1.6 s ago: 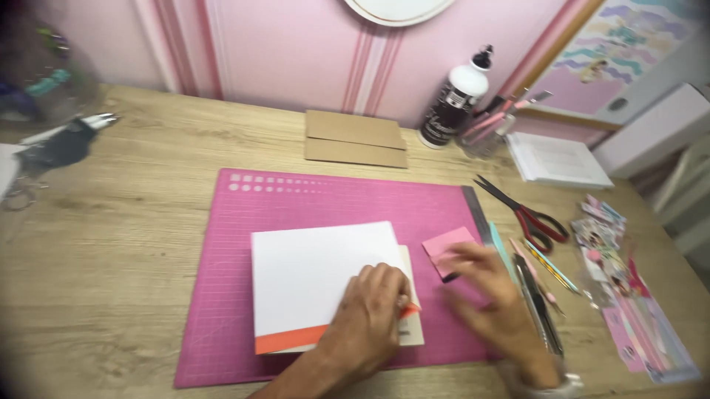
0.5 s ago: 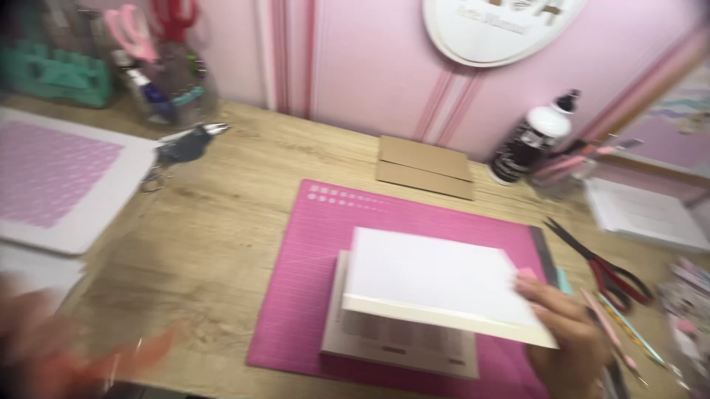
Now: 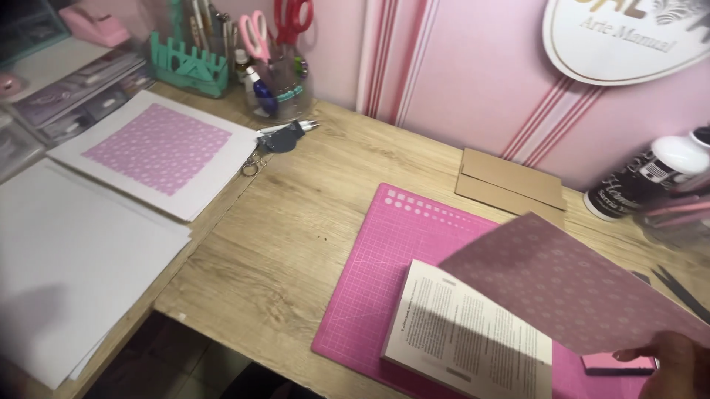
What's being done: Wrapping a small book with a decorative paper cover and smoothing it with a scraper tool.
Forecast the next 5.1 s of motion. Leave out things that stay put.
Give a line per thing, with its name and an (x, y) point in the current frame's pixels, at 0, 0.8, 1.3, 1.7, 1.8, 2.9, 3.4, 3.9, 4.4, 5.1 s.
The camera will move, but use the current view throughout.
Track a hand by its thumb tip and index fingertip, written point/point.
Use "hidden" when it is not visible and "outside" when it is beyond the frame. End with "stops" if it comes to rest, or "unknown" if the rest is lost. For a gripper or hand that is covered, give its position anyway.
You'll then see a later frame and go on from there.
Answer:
pink floral paper sheet: (566, 288) (490, 332) (481, 332) (478, 332) (478, 332) (472, 332) (469, 330) (475, 330) stops
right hand: (666, 337)/(637, 350) (591, 344)/(611, 348) (545, 387)/(560, 349) (540, 394)/(557, 351) (539, 394)/(556, 350) (538, 396)/(555, 350) stops

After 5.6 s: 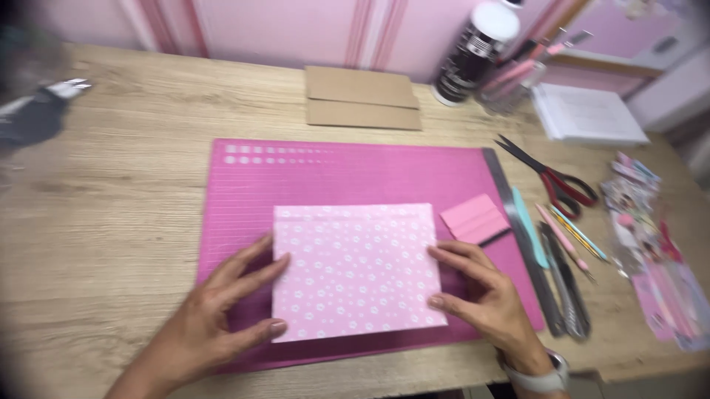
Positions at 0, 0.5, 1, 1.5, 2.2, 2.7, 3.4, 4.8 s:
left hand: (282, 329)/(288, 258) (286, 325)/(290, 254) (282, 331)/(285, 256) (279, 331)/(285, 256) (282, 329)/(289, 256) (311, 314)/(345, 263) (382, 308)/(382, 244) (383, 312)/(381, 246)
right hand: (430, 302)/(432, 252) (435, 303)/(437, 249) (430, 302)/(430, 245) (429, 300)/(428, 246) (431, 310)/(428, 247) (433, 309)/(423, 246) (413, 271)/(397, 235) (400, 238)/(369, 217)

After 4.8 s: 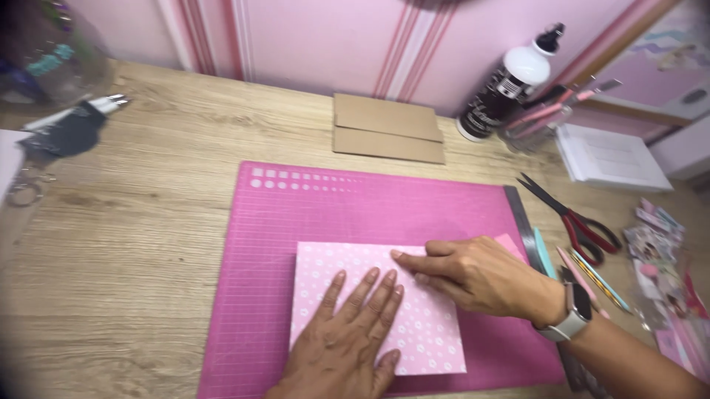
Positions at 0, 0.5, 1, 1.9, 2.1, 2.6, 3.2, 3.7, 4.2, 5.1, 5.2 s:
pink scraper with black edge: (507, 244) (507, 244) (507, 244) (507, 244) (507, 244) (507, 244) (470, 282) (459, 274) (448, 259) (401, 265) (381, 268)
left hand: (398, 356)/(401, 286) (399, 356)/(421, 307) (399, 354)/(419, 305) (402, 355)/(419, 302) (401, 356)/(420, 303) (400, 357)/(418, 308) (412, 386)/(421, 317) (409, 380)/(427, 328) stops
right hand: (421, 280)/(390, 255) (466, 267)/(459, 254) (431, 258)/(429, 258) (328, 251)/(341, 253) (400, 255)/(410, 259) (474, 251)/(465, 250) (490, 285)/(476, 254) (477, 268)/(452, 259) (469, 256)/(450, 256) (441, 252)/(417, 252) (431, 255)/(406, 253)

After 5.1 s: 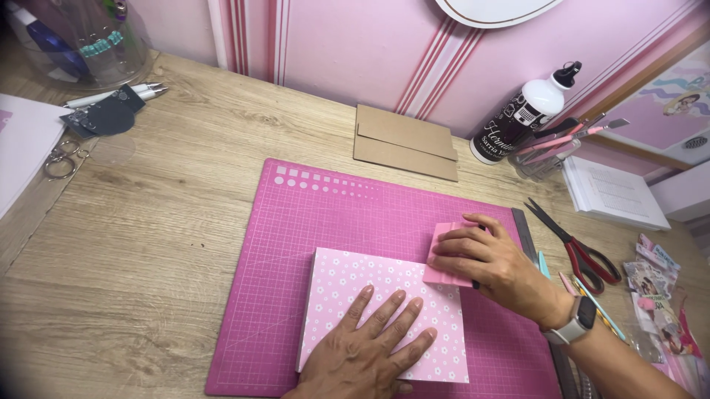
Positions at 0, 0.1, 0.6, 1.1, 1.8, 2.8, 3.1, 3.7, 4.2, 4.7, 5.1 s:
pink scraper with black edge: (450, 255) (441, 254) (369, 246) (329, 236) (340, 220) (362, 225) (409, 236) (483, 246) (521, 300) (523, 313) (523, 313)
left hand: (413, 388)/(432, 334) (415, 388)/(431, 335) (416, 387)/(432, 335) (416, 383)/(432, 334) (412, 376)/(433, 319) (400, 390)/(428, 318) (394, 383)/(430, 318) (392, 382)/(432, 318) (377, 307)/(389, 287) (374, 262)/(371, 257) (333, 259)/(331, 255)
right hand: (455, 264)/(432, 262) (447, 265)/(422, 262) (387, 259)/(364, 252) (344, 247)/(323, 243) (349, 227)/(341, 213) (356, 235)/(345, 234) (400, 245)/(389, 243) (472, 256)/(462, 256) (508, 291)/(504, 256) (404, 271)/(403, 260) (430, 275)/(425, 265)

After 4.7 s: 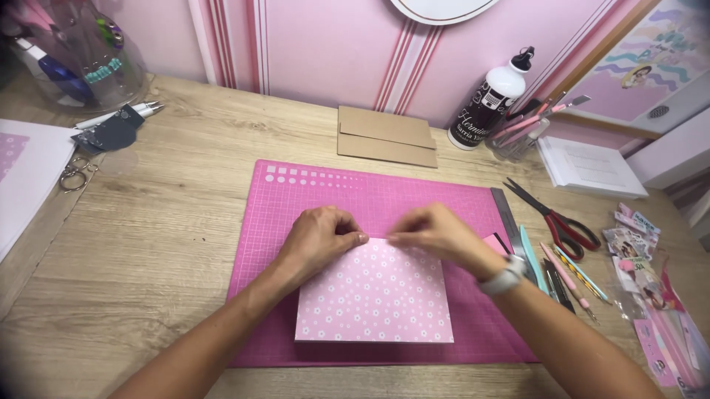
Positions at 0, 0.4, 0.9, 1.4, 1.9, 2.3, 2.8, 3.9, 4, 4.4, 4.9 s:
pink floral paper sheet: (374, 289) (375, 287) (378, 290) (369, 290) (389, 281) hidden hidden hidden hidden hidden hidden
small thick book: (374, 294) (374, 294) (374, 294) (369, 291) (379, 287) (450, 239) (402, 238) (254, 127) (266, 125) (271, 116) (263, 114)
left hand: (362, 242)/(359, 238) (325, 241)/(322, 239) (316, 238)/(307, 241) (363, 231)/(318, 242) (366, 241)/(368, 231) (374, 167)/(385, 173) (373, 228)/(370, 217) (207, 118)/(199, 113) (218, 109)/(214, 109) (222, 110)/(213, 111) (202, 105)/(185, 93)
right hand: (389, 247)/(388, 239) (413, 250)/(409, 242) (441, 247)/(437, 242) (374, 343)/(355, 304) (384, 325)/(400, 289) (452, 268)/(470, 236) (427, 255)/(425, 224) (269, 119)/(277, 138) (275, 120)/(284, 139) (281, 118)/(281, 138) (281, 202)/(274, 192)

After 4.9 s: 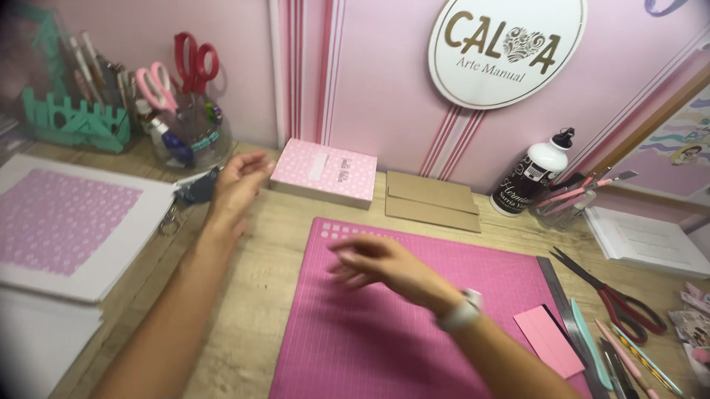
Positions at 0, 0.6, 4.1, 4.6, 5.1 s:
left hand: (278, 167)/(264, 156) (402, 227)/(387, 202) (221, 210)/(227, 197) (238, 205)/(217, 185) (231, 210)/(216, 187)
right hand: (340, 253)/(332, 243) (465, 207)/(477, 200) unknown

